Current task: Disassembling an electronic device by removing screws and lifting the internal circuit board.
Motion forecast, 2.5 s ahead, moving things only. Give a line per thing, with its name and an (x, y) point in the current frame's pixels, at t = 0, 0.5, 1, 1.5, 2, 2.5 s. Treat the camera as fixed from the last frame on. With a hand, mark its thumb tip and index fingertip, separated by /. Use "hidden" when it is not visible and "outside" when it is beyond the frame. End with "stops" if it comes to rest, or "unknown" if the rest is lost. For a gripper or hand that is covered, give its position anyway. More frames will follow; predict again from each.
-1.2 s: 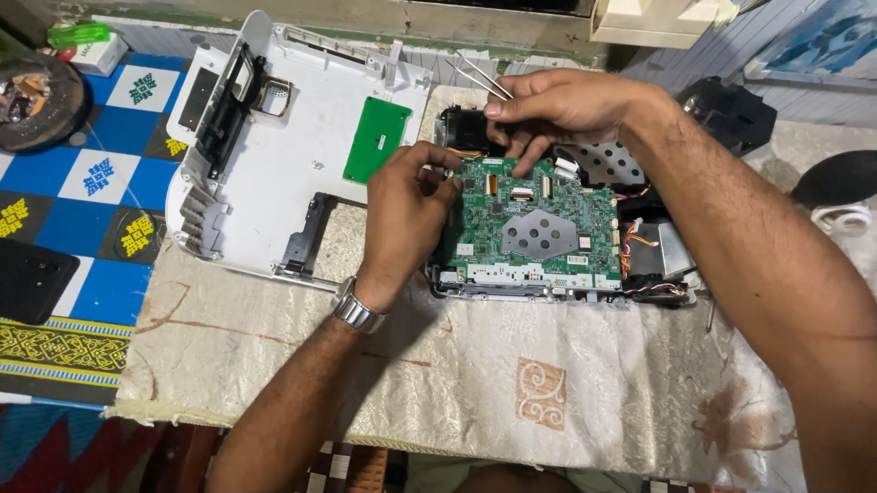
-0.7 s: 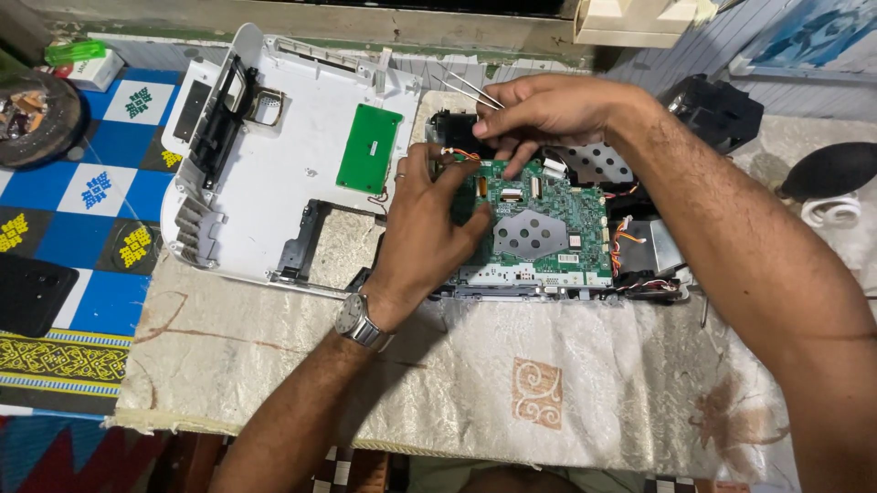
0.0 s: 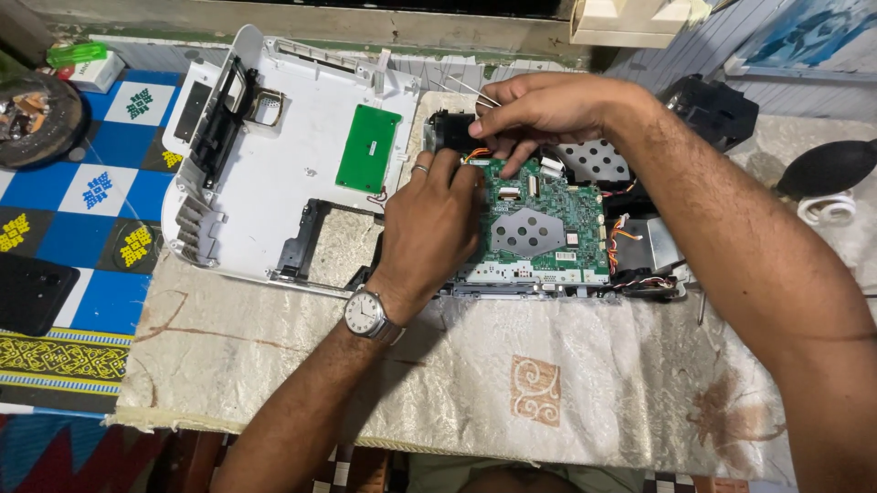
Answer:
metal tweezers: (476, 96) (486, 97) (511, 76) (593, 171) (590, 168) (596, 210)
left hand: (467, 229)/(470, 180) (458, 186)/(468, 182) (453, 189)/(469, 182) (440, 195)/(467, 181) (460, 226)/(471, 186) (459, 231)/(477, 174)
right hand: (474, 135)/(482, 97) (479, 130)/(498, 146) (498, 114)/(507, 123) (592, 188)/(592, 179) (600, 177)/(592, 151) (600, 219)/(599, 195)

